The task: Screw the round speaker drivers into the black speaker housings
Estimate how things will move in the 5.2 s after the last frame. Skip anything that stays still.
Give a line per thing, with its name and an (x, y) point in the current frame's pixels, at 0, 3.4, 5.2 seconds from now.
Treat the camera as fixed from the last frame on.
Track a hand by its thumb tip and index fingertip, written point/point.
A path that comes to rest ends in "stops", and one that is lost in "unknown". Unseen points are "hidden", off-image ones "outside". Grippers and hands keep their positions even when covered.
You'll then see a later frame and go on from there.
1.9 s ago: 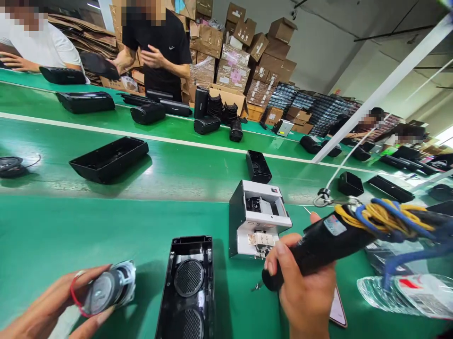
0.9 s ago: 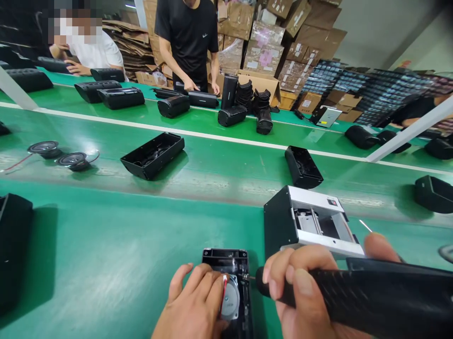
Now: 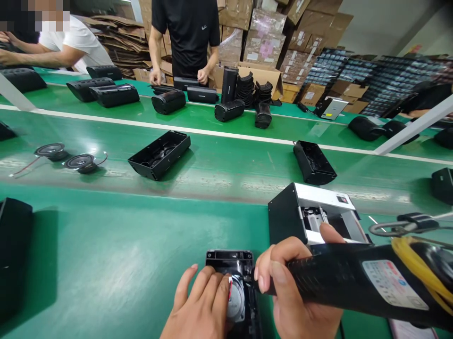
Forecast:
round speaker driver: (231, 299) (246, 283) hidden
left hand: (221, 293)/(230, 281) (231, 292)/(248, 284) (249, 301)/(251, 294)

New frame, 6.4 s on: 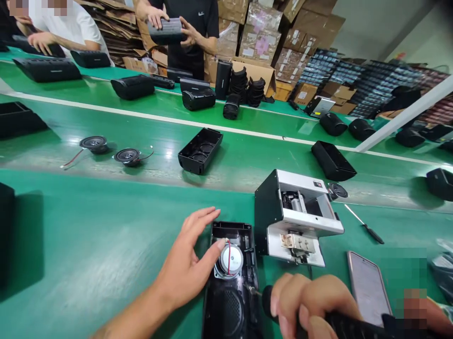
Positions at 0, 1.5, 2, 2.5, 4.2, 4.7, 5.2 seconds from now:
black electric screwdriver: (357, 330) (351, 286) outside outside hidden hidden hidden
round speaker driver: (129, 156) (129, 156) (129, 156) (129, 156) (162, 187) (190, 244) outside
left hand: (219, 236)/(223, 213) (214, 246)/(223, 216) (212, 244)/(215, 216) (210, 248)/(212, 218) (156, 180)/(163, 182) unknown
right hand: (315, 300)/(307, 325) (270, 263)/(295, 239) unknown

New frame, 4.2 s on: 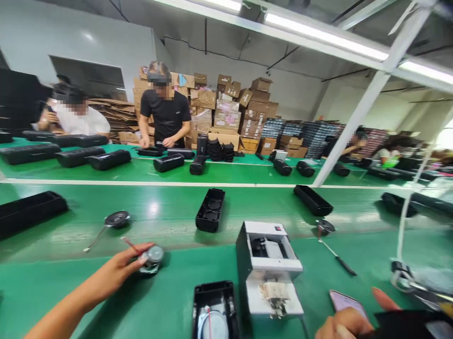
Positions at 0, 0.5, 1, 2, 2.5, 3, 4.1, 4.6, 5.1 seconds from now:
black electric screwdriver: hidden outside outside outside outside (284, 331) (272, 321) (372, 293) outside
round speaker driver: (152, 258) (176, 313) outside outside outside outside hidden outside outside

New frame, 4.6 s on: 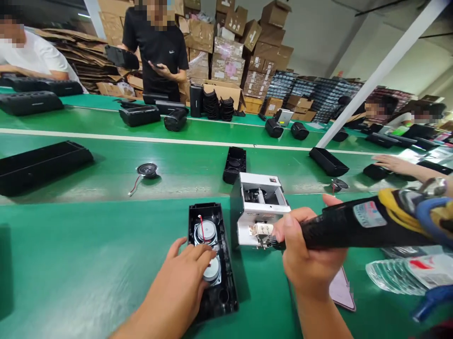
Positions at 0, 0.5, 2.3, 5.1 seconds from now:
black electric screwdriver: (357, 224) (308, 289) (357, 277) (309, 257)
left hand: (194, 281)/(216, 262) (204, 289)/(217, 270) (211, 252)/(234, 245) unknown
right hand: (284, 217)/(319, 197) (267, 266)/(268, 275) (276, 254)/(313, 226) (248, 245)/(263, 225)

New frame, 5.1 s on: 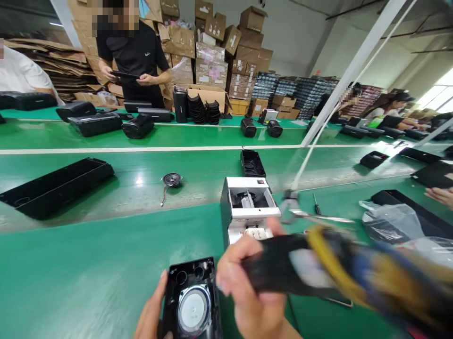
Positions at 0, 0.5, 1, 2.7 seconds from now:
black electric screwdriver: (297, 266) (307, 215) (267, 290) (377, 226)
black speaker housing: hidden (187, 314) (190, 315) (189, 303)
round speaker driver: hidden outside outside (189, 334)
round speaker driver: hidden (186, 287) (187, 288) (188, 277)
right hand: (234, 258)/(248, 235) (260, 228)/(290, 197) (228, 281)/(233, 274) (295, 219)/(356, 187)

